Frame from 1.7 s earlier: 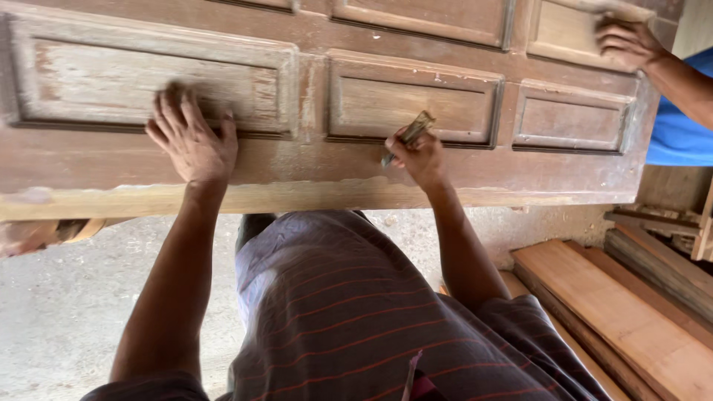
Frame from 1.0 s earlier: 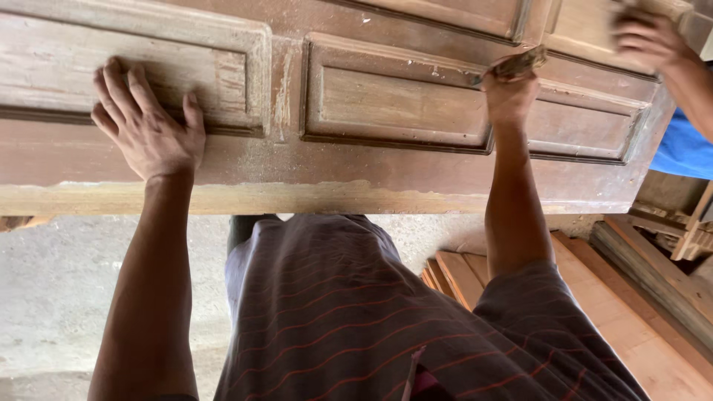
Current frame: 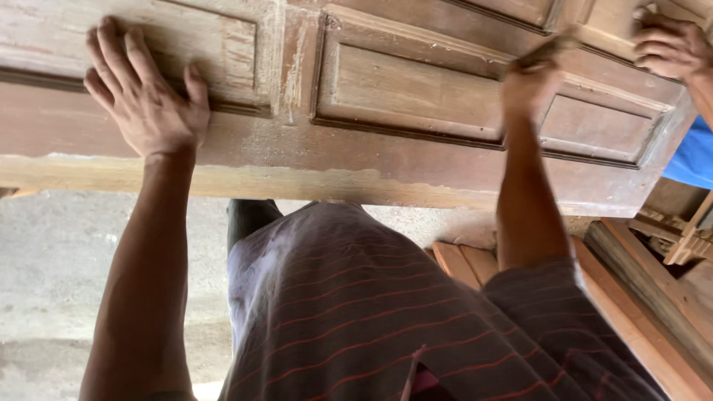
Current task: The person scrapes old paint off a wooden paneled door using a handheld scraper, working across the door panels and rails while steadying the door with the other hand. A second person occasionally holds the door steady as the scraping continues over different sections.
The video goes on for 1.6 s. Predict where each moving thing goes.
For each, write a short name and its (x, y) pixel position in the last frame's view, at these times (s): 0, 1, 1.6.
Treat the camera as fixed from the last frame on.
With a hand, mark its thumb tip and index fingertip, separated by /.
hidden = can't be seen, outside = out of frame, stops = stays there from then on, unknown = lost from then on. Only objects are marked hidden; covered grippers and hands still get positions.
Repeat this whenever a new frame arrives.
wooden-handled paint scraper: (538, 55) (463, 33) (368, 9)
right hand: (479, 41)/(489, 37) (438, 28)/(437, 35) (356, 19)/(356, 25)

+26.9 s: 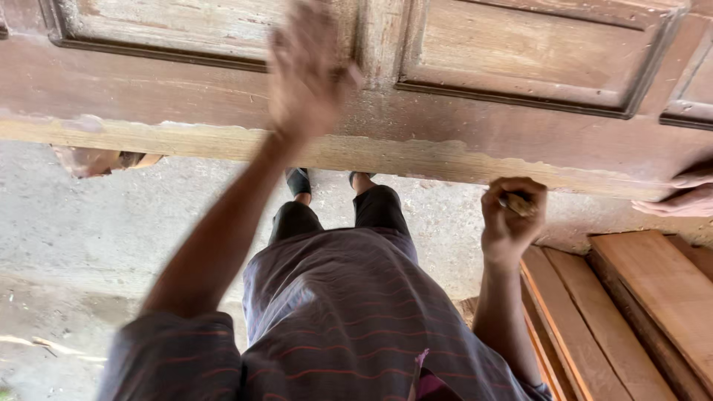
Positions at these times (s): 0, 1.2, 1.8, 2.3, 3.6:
wooden-handled paint scraper: (516, 203) (583, 10) (616, 3) (582, 7) (527, 6)
right hand: (489, 196)/(500, 194) outside (563, 4)/outside (550, 4)/outside outside

